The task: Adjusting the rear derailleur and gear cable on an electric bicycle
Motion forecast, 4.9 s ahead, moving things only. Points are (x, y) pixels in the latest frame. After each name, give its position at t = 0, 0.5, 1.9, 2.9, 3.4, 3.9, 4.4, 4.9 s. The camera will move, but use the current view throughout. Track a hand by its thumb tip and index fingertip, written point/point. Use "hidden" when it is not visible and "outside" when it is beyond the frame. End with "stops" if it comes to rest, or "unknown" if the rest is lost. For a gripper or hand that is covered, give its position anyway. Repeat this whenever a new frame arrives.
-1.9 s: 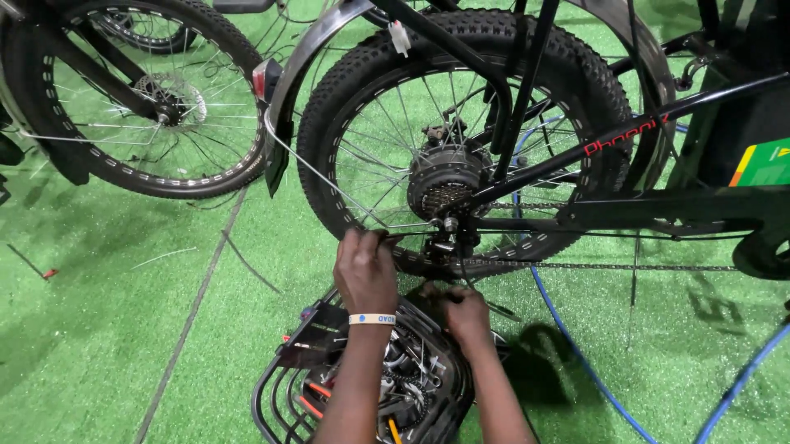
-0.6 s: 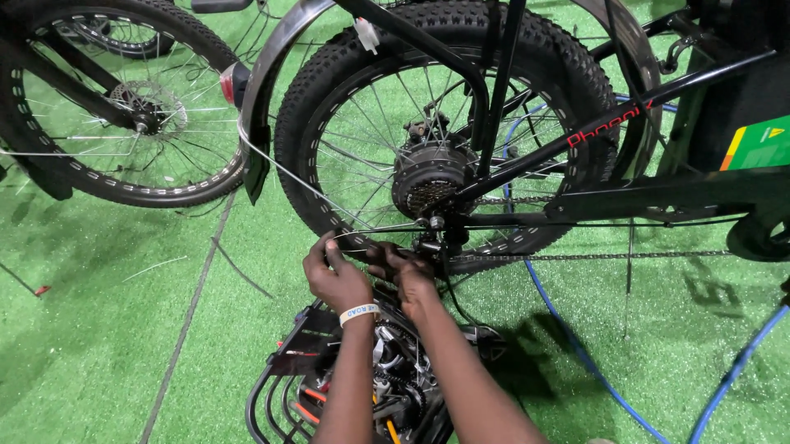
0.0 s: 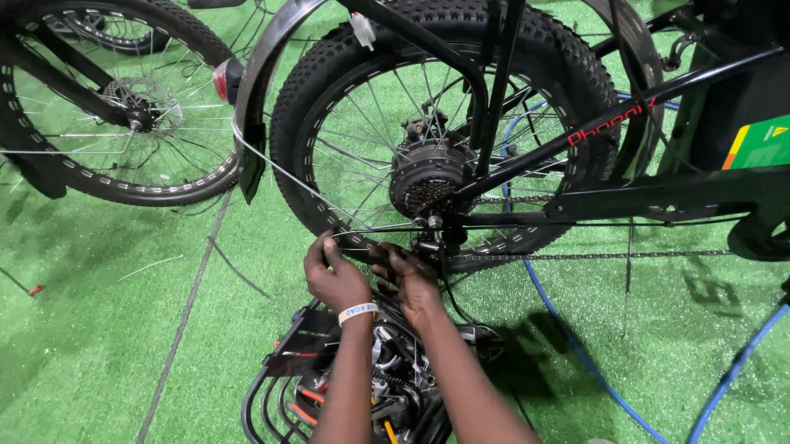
gear cable with black housing: (352, 232) (361, 228) (399, 223) (393, 228) (420, 224) (404, 221) (387, 228) (388, 230)
left hand: (329, 244)/(333, 234) (374, 248)/(378, 244) (396, 240)/(392, 235) (393, 233)/(385, 233) (447, 221)/(433, 232) (433, 222)/(432, 233) (374, 232)/(371, 233) (374, 235)/(373, 238)
right hand: (393, 254)/(389, 245) (409, 257)/(408, 255) (507, 278)/(505, 276) (528, 235)/(515, 243) (620, 222)/(627, 216) (609, 218)/(611, 221) (543, 231)/(546, 235) (412, 258)/(416, 259)

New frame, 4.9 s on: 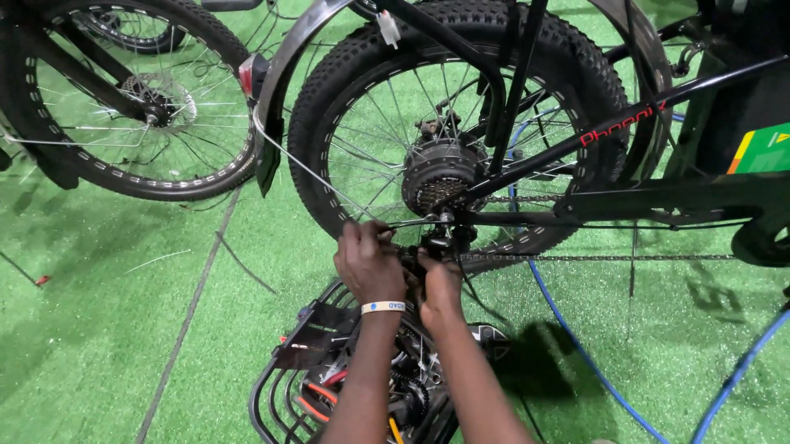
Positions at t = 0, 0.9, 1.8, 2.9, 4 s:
gear cable with black housing: (397, 226) (372, 219) (410, 221) (412, 217) (417, 223)
left hand: (385, 229)/(384, 232) (404, 238)/(400, 232) (400, 236)/(401, 229) (448, 223)/(434, 226) (443, 219)/(448, 232)
right hand: (420, 255)/(423, 257) (430, 254)/(435, 250) (495, 274)/(497, 272) (542, 222)/(540, 232) (607, 228)/(610, 230)

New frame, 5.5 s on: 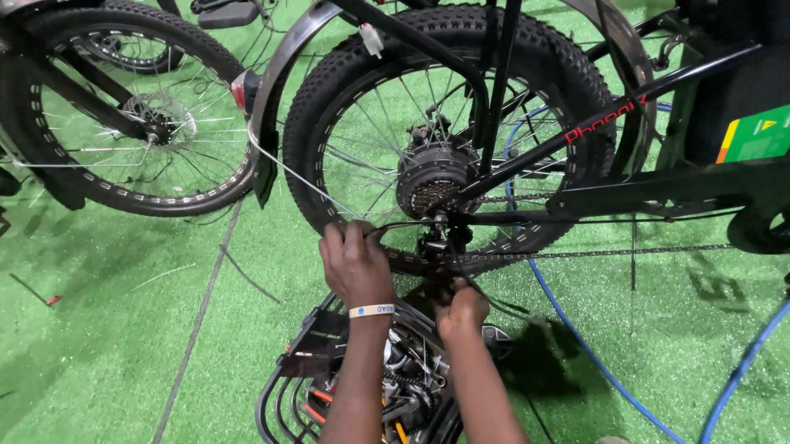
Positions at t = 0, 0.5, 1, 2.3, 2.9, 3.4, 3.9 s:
gear cable with black housing: (390, 226) (388, 227) (382, 224) (337, 223) (341, 222) (366, 225) (407, 231)
left hand: (373, 238)/(368, 239) (381, 222)/(372, 229) (378, 224)/(369, 227) (366, 245)/(360, 249) (389, 244)/(383, 246) (408, 245)/(400, 248) (400, 245)/(399, 242)
right hand: (455, 272)/(453, 271) (407, 251)/(409, 258) (404, 255)/(410, 262) (398, 248)/(399, 253) (412, 255)/(416, 257) (449, 263)/(454, 261) (533, 293)/(531, 290)

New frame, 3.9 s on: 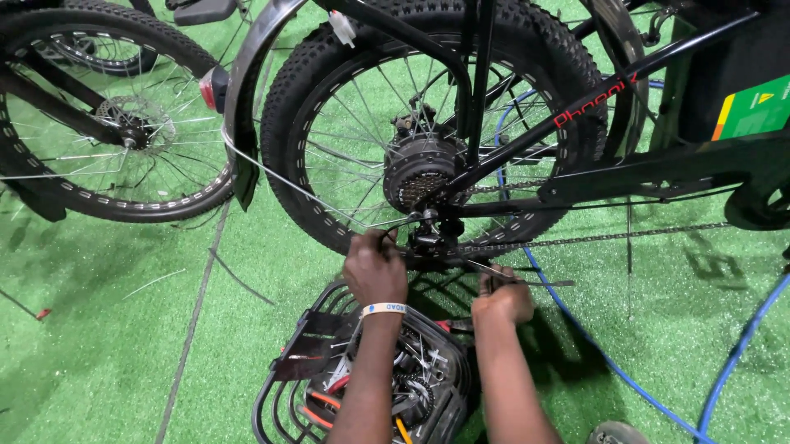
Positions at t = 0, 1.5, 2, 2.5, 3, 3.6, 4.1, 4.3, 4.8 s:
gear cable with black housing: (394, 227) (397, 233) (398, 232) (385, 226) (387, 230) (383, 229) (382, 225) (379, 223) (376, 229)
left hand: (385, 242)/(384, 239) (389, 249)/(398, 240) (389, 249)/(397, 240) (382, 248)/(389, 240) (387, 246)/(390, 242) (387, 242)/(391, 240) (387, 289)/(387, 283) (363, 346)/(361, 334) (347, 342)/(348, 329)
right hand: (524, 283)/(522, 279) (596, 206)/(595, 206) (589, 208)/(589, 214) (511, 237)/(509, 234) (462, 251)/(464, 241) (463, 258)/(469, 255) (449, 254)/(455, 257) (482, 235)/(486, 243) (368, 338)/(368, 328)

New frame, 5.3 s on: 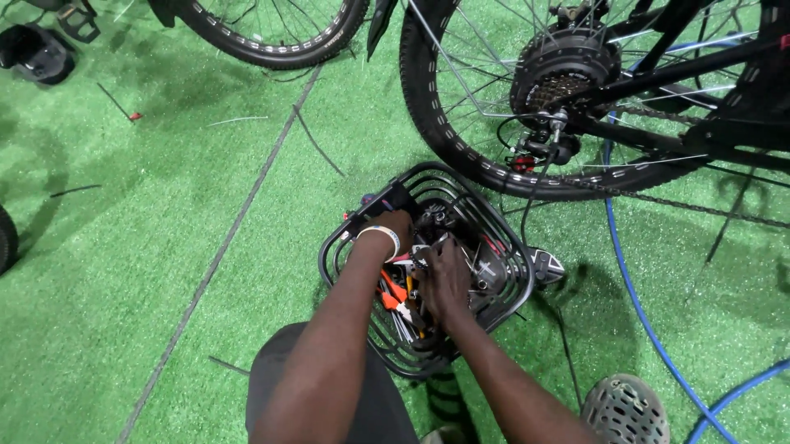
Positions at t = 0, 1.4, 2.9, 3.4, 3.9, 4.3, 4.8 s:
gear cable with black housing: (499, 128) (499, 128) (499, 128) (503, 140) (500, 143) (496, 148) (511, 137)
small silver wrench: hidden hidden (584, 201) (566, 198) (570, 196) (584, 212) (582, 209)
left hand: (409, 240)/(404, 238) (433, 232)/(424, 212) (504, 191)/(503, 188) (524, 193)/(518, 186) (526, 188)/(515, 182) (514, 191)/(507, 190) (549, 186)/(540, 173)
right hand: (415, 273)/(424, 260) (425, 284)/(436, 276) (567, 193)/(554, 192) (559, 195)/(552, 192) (556, 191)/(548, 191) (567, 196)/(550, 201) (566, 215)/(551, 222)

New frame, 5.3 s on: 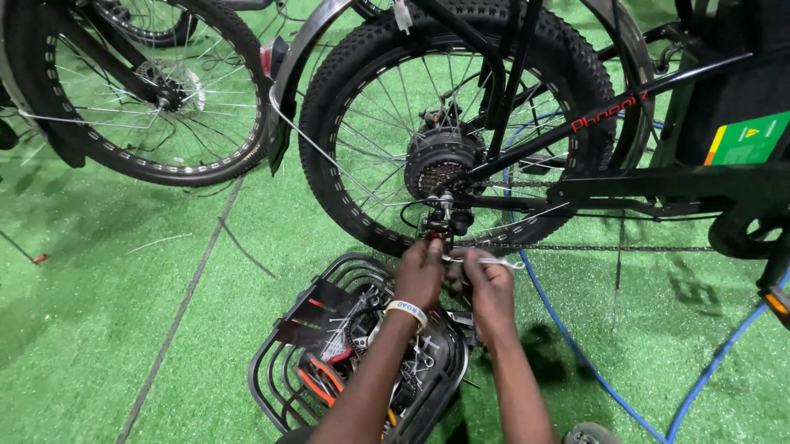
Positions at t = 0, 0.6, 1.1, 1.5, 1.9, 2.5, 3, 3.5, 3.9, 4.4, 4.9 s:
small silver wrench: (484, 260) (481, 239) (470, 240) (469, 243) (480, 244) (485, 247) (472, 260) (465, 246) (468, 247) (470, 248) (496, 230)
left hand: (438, 244)/(443, 253) (428, 244)/(423, 242) (431, 249)/(431, 242) (434, 249)/(432, 243) (435, 249)/(435, 241) (433, 247)/(431, 241) (429, 241)/(426, 238) (416, 233)/(416, 234) (417, 233)/(417, 233) (419, 234)/(416, 235) (429, 238)/(422, 237)
right hand: (469, 253)/(460, 253) (476, 229)/(461, 237) (468, 232)/(464, 239) (463, 239)/(460, 245) (471, 236)/(460, 244) (486, 238)/(467, 240) (451, 245)/(443, 248) (458, 237)/(448, 249) (432, 241)/(437, 236) (442, 247)/(445, 235) (479, 221)/(477, 224)

